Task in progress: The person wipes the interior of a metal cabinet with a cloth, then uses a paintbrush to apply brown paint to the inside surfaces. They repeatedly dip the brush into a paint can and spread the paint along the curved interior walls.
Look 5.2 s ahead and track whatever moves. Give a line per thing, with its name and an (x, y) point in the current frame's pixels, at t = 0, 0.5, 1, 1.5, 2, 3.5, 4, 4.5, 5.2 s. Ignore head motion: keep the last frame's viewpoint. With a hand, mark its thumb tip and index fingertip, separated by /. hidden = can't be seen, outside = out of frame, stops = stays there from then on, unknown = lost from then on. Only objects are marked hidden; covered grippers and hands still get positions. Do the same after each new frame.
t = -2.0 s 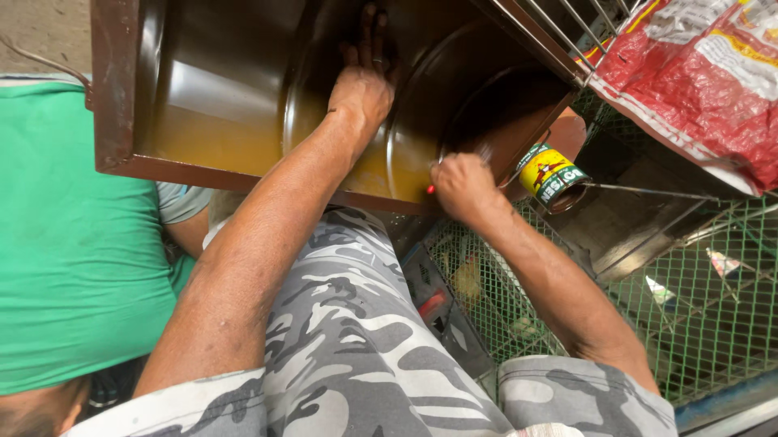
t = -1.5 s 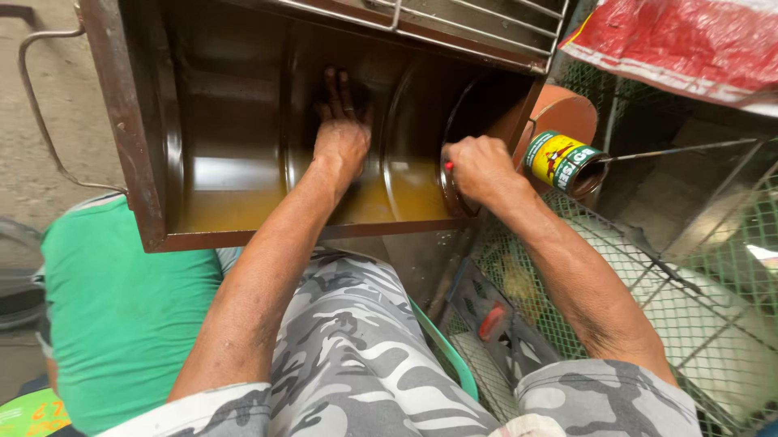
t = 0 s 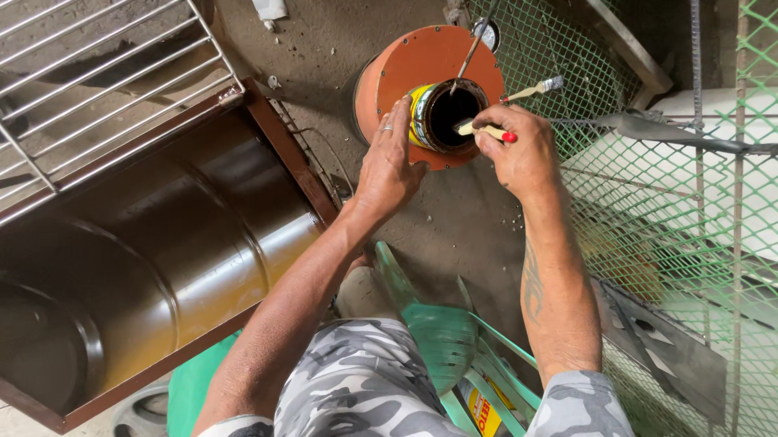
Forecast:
paintbrush with red-tipped cream handle: (479, 130) (464, 130) (512, 125) (458, 115) (507, 133) (507, 129) (522, 143) (529, 135) (503, 168)
left hand: (425, 166)/(405, 95) (423, 169)/(407, 97) (421, 166)/(398, 96) (423, 167)/(402, 97) (426, 167)/(401, 97) (423, 164)/(392, 107) (424, 164)/(393, 107) stops
right hand: (476, 137)/(477, 122) (464, 137)/(464, 120) (524, 125)/(521, 115) (453, 106)/(452, 100) (533, 132)/(526, 125) (525, 124)/(519, 117) (555, 144)/(546, 140) (555, 136)/(548, 129) (517, 190)/(514, 173)

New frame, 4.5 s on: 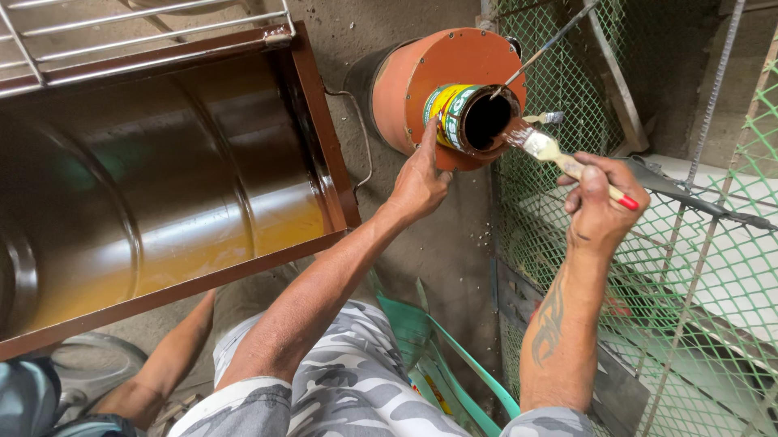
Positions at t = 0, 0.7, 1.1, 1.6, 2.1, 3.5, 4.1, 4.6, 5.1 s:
paintbrush with red-tipped cream handle: (563, 161) (533, 189) (539, 164) (562, 181) (252, 175) (252, 186) (268, 198) (247, 217) (262, 215)
left hand: (446, 174)/(430, 112) (449, 176)/(430, 114) (454, 172)/(434, 113) (449, 202)/(432, 136) (207, 185)/(163, 138) (209, 184)/(185, 139) (212, 193)/(185, 142) (215, 186)/(192, 140) (214, 186)/(191, 138)
right hand: (590, 167)/(581, 158) (544, 212)/(543, 195) (573, 179)/(567, 169) (588, 202)/(579, 191) (274, 196)/(267, 164) (255, 192)/(244, 178) (260, 189)/(271, 189) (233, 210)/(252, 219) (248, 198)/(262, 214)

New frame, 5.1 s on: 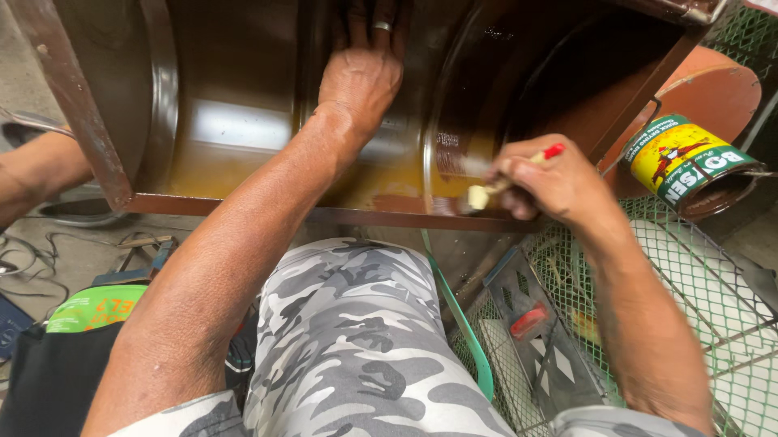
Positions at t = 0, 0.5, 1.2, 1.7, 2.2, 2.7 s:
paintbrush with red-tipped cream handle: (498, 185) (401, 175) (441, 182) (511, 182) (331, 173) (341, 177)
left hand: (375, 76)/(399, 2) (379, 74)/(403, 18) (375, 77)/(409, 29) (390, 76)/(415, 31) (294, 78)/(312, 17) outside
right hand: (501, 159)/(488, 178) (415, 156)/(406, 176) (454, 160)/(443, 179) (506, 173)/(508, 185) (342, 150)/(337, 173) (335, 146)/(338, 173)

